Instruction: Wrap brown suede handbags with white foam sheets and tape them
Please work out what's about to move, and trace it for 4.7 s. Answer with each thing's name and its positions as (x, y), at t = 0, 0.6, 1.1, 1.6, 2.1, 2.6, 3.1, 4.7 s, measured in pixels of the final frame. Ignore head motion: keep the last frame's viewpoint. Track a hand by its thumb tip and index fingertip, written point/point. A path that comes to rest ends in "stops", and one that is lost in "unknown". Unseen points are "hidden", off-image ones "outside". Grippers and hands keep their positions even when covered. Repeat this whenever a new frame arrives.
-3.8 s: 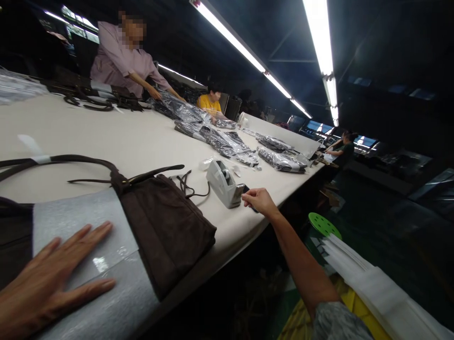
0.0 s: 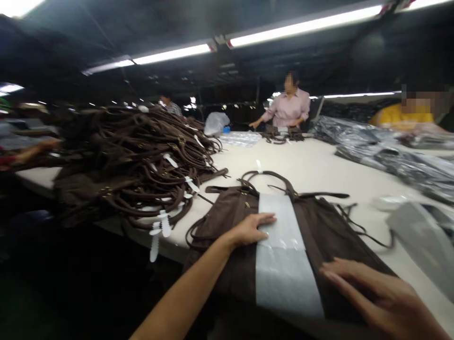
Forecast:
brown suede handbag with white foam band: (280, 247) (280, 247) (280, 247) (280, 247) (280, 247) (272, 241) (278, 225) (257, 216)
left hand: (268, 242)/(275, 216) (270, 237)/(274, 213) (271, 236)/(275, 213) (275, 229)/(274, 214) (250, 219)/(250, 209) (261, 285)/(290, 255) (268, 249)/(289, 230) (291, 266)/(283, 265)
right hand: (328, 284)/(323, 272) (289, 268)/(278, 250) (287, 243)/(286, 225) (300, 260)/(291, 247) (352, 272)/(341, 248) (380, 262)/(382, 247) (412, 326)/outside (324, 226)/(342, 242)

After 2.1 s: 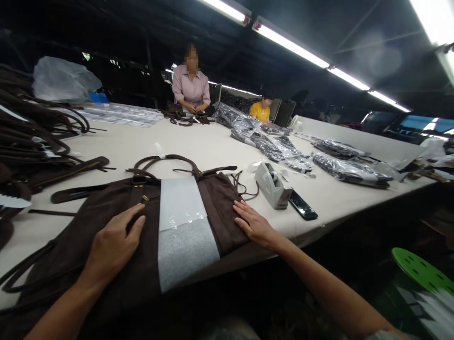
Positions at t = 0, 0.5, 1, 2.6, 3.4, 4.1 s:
brown suede handbag with white foam band: (174, 229) (177, 231) (176, 214) (160, 208) (142, 208) (173, 190)
left hand: (144, 219)/(145, 207) (170, 278)/(195, 233) (166, 241)/(189, 211) (183, 245)/(183, 247) (220, 197)/(211, 191) (218, 189)/(215, 196)
right hand: (236, 221)/(231, 208) (247, 207)/(251, 197) (259, 235)/(256, 247) (219, 197)/(232, 203) unknown

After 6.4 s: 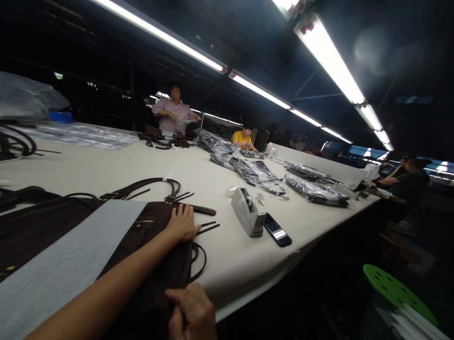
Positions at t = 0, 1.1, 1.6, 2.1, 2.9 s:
brown suede handbag with white foam band: (89, 255) (62, 275) (111, 288) (83, 297) (61, 279)
left hand: (200, 225)/(192, 208) (200, 218)/(192, 203) outside outside outside
right hand: (181, 314)/(167, 299) (182, 311)/(166, 288) unknown

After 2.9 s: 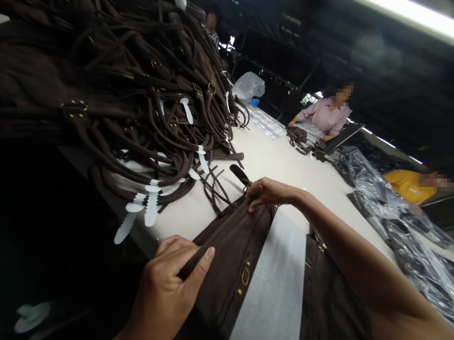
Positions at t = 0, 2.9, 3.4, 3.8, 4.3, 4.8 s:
brown suede handbag with white foam band: (275, 279) (258, 283) (278, 285) (304, 287) (307, 190) (308, 176)
right hand: (249, 212)/(250, 206) (338, 272)/(342, 286) outside outside/(307, 324) (308, 217)/(305, 207) (315, 194)/(322, 189)

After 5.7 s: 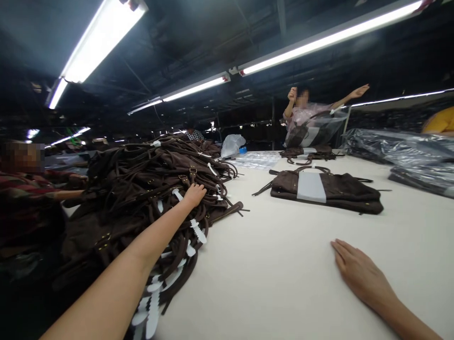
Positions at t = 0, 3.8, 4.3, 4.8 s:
brown suede handbag: (145, 200) hidden outside outside
right hand: (338, 256)/(330, 244) (411, 338)/(369, 254) unknown

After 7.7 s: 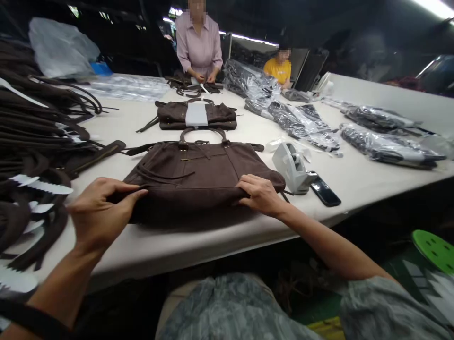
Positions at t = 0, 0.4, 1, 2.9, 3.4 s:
brown suede handbag: (202, 181) (203, 194) (195, 193) (195, 189) (211, 190)
left hand: (145, 188)/(137, 187) (134, 207)/(126, 210) (166, 211)/(165, 205) unknown
right hand: (233, 202)/(238, 191) (227, 206)/(236, 193) (241, 204)/(245, 194) (271, 212)/(260, 201) (270, 212)/(261, 203)

